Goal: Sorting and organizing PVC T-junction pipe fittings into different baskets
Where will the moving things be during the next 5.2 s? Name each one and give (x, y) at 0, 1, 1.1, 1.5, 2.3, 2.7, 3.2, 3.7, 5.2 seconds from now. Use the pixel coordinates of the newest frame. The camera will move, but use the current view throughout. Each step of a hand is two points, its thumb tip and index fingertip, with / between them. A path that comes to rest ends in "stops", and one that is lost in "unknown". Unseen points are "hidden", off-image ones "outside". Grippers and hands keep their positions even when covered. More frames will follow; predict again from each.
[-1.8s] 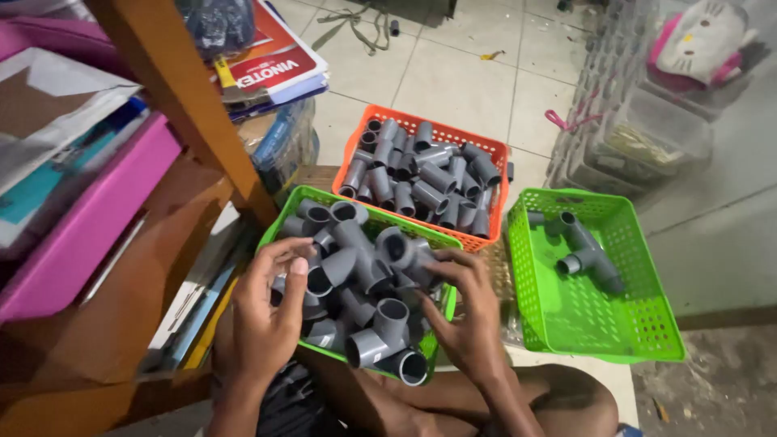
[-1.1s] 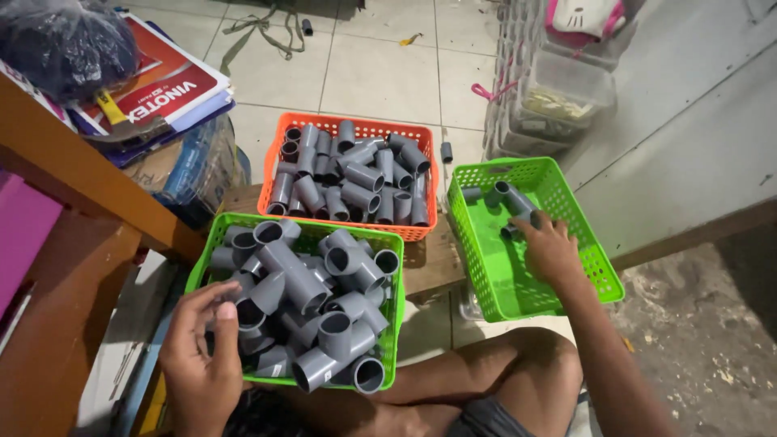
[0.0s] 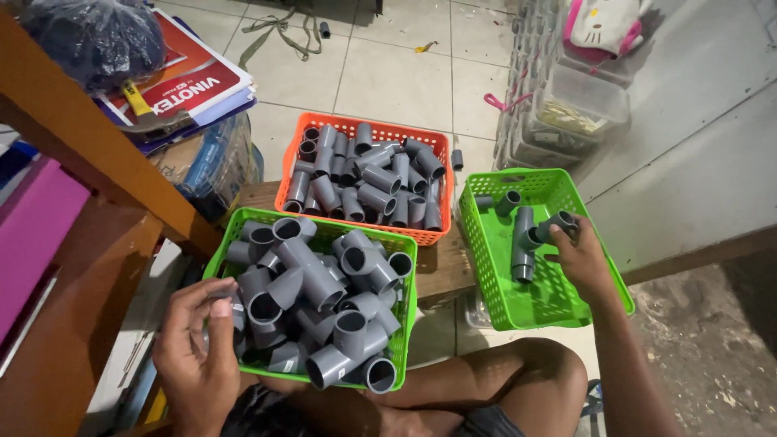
gray PVC T-fitting: (524, 239) (495, 235) (495, 232) (537, 223) (364, 307) (300, 290) (340, 276) (437, 242) (329, 240)
short gray PVC pipe piece: (557, 226) (430, 217) stops
short gray PVC pipe piece: (522, 272) hidden hidden hidden (425, 297) (386, 224) (404, 220) hidden hidden
short gray PVC pipe piece: (524, 214) hidden hidden hidden (291, 333) (209, 351) (258, 331) (245, 295) (201, 131)
left hand: (219, 302)/(224, 287) (224, 305)/(234, 290) (226, 305)/(236, 289) (206, 311)/(215, 295) (313, 335)/(324, 281) (248, 303)/(274, 299) (317, 318)/(323, 288) (323, 273)/(337, 268) (214, 297)/(221, 265)
right hand: (553, 227)/(559, 220) (504, 279)/(484, 236) (509, 280)/(486, 237) (545, 249)/(545, 237) (434, 297)/(427, 286) (402, 195)/(384, 207) (368, 263)/(353, 235) (468, 257)/(467, 231) (369, 273)/(369, 243)

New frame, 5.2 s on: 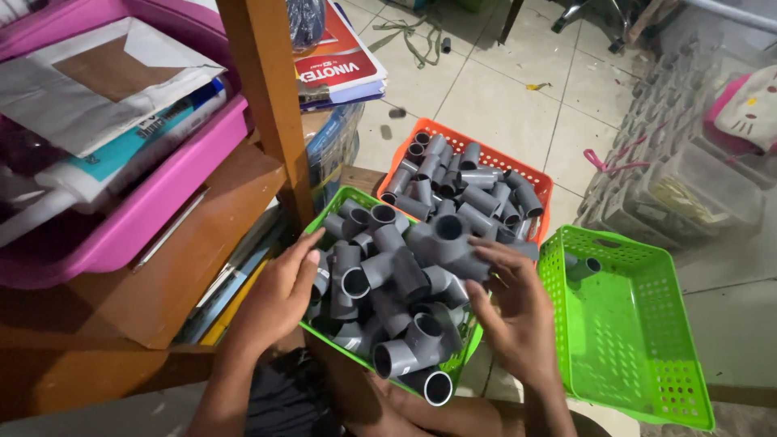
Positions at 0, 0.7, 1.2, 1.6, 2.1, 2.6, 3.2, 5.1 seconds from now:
gray PVC T-fitting: (446, 242) (338, 253) (333, 223) (334, 221) (327, 218) stops
small gray PVC T-fitting: (580, 267) (580, 267) (576, 264) (570, 267) (601, 265) (500, 208) (468, 267) hidden
short gray PVC pipe piece: (397, 113) (427, 84) stops
left hand: (316, 257)/(324, 230) (329, 274)/(321, 238) (342, 263)/(318, 225) (344, 239)/(329, 212) (314, 250)/(312, 225) (273, 312)/(262, 285) (242, 353)/(241, 336) (303, 410)/(307, 398)
right hand: (469, 285)/(477, 257) (410, 269)/(391, 233) (571, 277)/(585, 250) (561, 279)/(572, 256) (599, 268)/(603, 261) (520, 230)/(532, 189) (577, 301)/(575, 277) (472, 283)/(478, 257)

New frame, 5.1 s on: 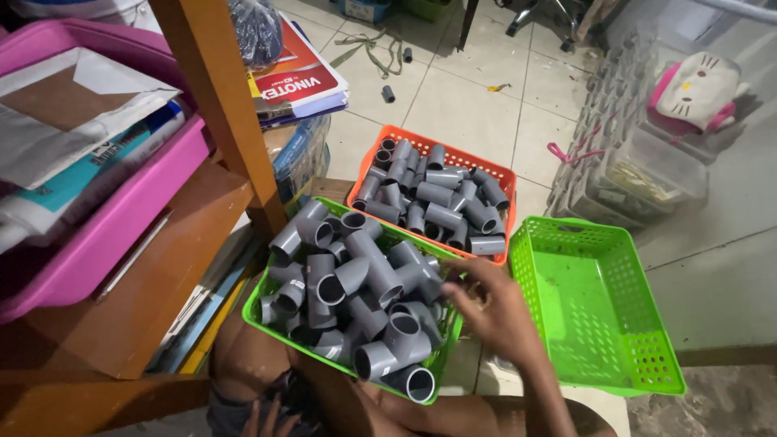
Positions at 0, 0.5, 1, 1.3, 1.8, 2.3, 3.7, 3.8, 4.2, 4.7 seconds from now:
gray PVC T-fitting with white sticker: (414, 267) (419, 273) (441, 275) (407, 273) (414, 208) (451, 225) (449, 226) (451, 224) (450, 224) (421, 210)
short gray PVC pipe piece: (493, 192) (493, 192) (493, 192) (493, 192) (493, 192) (493, 192) (493, 192) (495, 193) (507, 201) (472, 234)
right hand: (449, 276)/(453, 251) (429, 298)/(438, 266) (471, 289)/(456, 278) (441, 294)/(429, 283) (489, 252)/(488, 231) (482, 258)/(487, 240) (480, 226)/(491, 200) (474, 232)/(489, 206) (526, 206)/(529, 189) (486, 241)/(488, 220)

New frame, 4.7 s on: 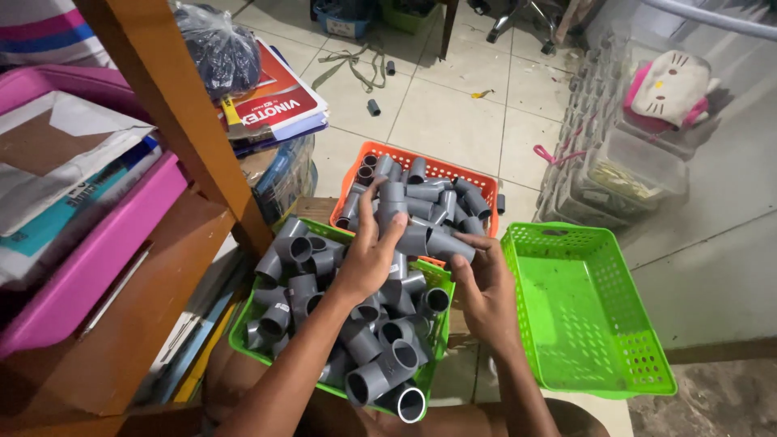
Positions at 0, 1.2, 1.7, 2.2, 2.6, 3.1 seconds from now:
gray PVC T-fitting with white sticker: (398, 227) (398, 233) (391, 239) (392, 248) (410, 257) (557, 269)
short gray PVC pipe piece: (450, 248) (424, 196) (408, 200) (401, 205) (421, 213) (593, 255)
short gray PVC pipe piece: hidden (477, 248) (497, 236) (456, 268) (459, 288) (572, 314)
left hand: (401, 214)/(382, 177) (381, 210)/(349, 207) (372, 222)/(331, 220) (378, 248)/(340, 242) (398, 261)/(354, 245) (408, 305)/(402, 258)
right hand: (459, 256)/(461, 235) (455, 266)/(473, 231) (488, 238)/(494, 217) (468, 278)/(468, 277) (456, 294)/(464, 251) (555, 305)/(572, 297)

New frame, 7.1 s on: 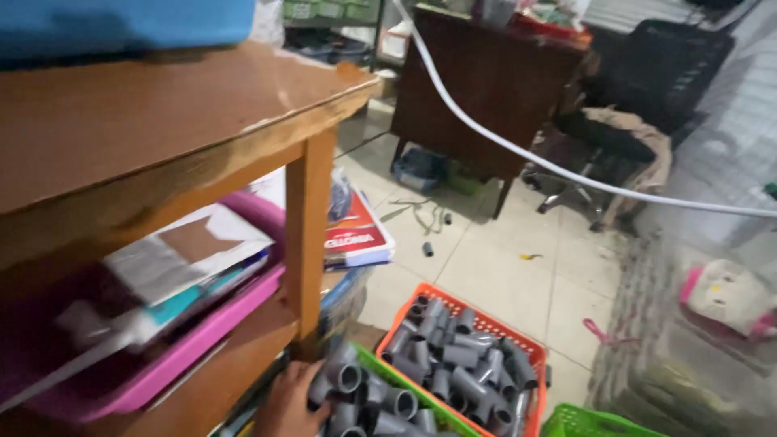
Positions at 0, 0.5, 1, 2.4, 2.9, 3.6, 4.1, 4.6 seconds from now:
gray PVC T-fitting: (336, 374) (335, 372) (375, 390) outside outside outside outside outside
short gray PVC pipe piece: (469, 385) (469, 385) (469, 385) (505, 415) outside (417, 416) (404, 403) (408, 409)
short gray PVC pipe piece: hidden hidden hidden hidden hidden (490, 383) outside outside
left hand: (322, 404)/(321, 361) (325, 399)/(324, 364) (359, 413)/(358, 383) outside outside outside/(407, 405) outside/(404, 415) outside/(404, 414)

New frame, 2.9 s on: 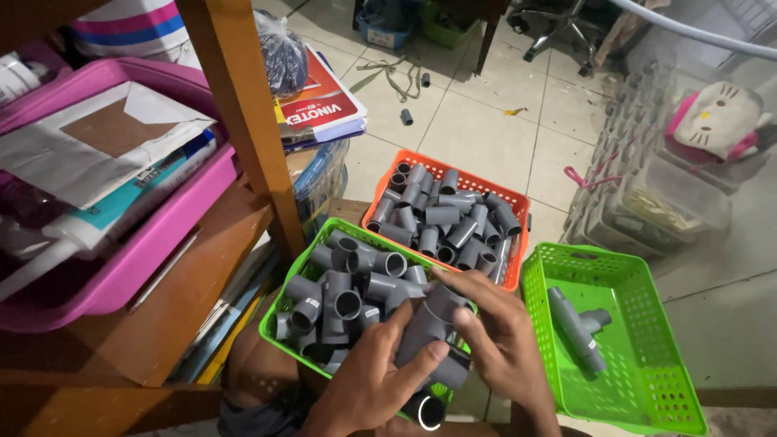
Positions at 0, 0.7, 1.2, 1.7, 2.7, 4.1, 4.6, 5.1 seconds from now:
gray PVC T-fitting: (430, 344) (406, 325) (406, 315) (405, 322) (410, 314) (388, 297) (396, 282) (408, 275)
short gray PVC pipe piece: (444, 302) (401, 272) (387, 263) (390, 267) (385, 267) (325, 290) (333, 279) (346, 273)
short gray PVC pipe piece: hidden (475, 234) (471, 289) (474, 298) (460, 298) (398, 245) (404, 232) (414, 224)
short gray PVC pipe piece: hidden hidden (479, 221) (479, 221) (479, 221) (478, 218) (494, 222) (487, 300)
left hand: (442, 343)/(441, 321) (411, 324)/(391, 264) (405, 313)/(389, 273) (407, 318)/(389, 273) (407, 319)/(378, 270) (366, 307)/(361, 279) (384, 295)/(379, 267) (398, 288)/(392, 262)
right hand: (466, 314)/(434, 272) (451, 240)/(479, 212) (478, 294)/(461, 280) (484, 302)/(468, 298) (418, 367)/(469, 292) (466, 228)/(488, 220) (491, 235)/(504, 217) (501, 313)/(484, 285)

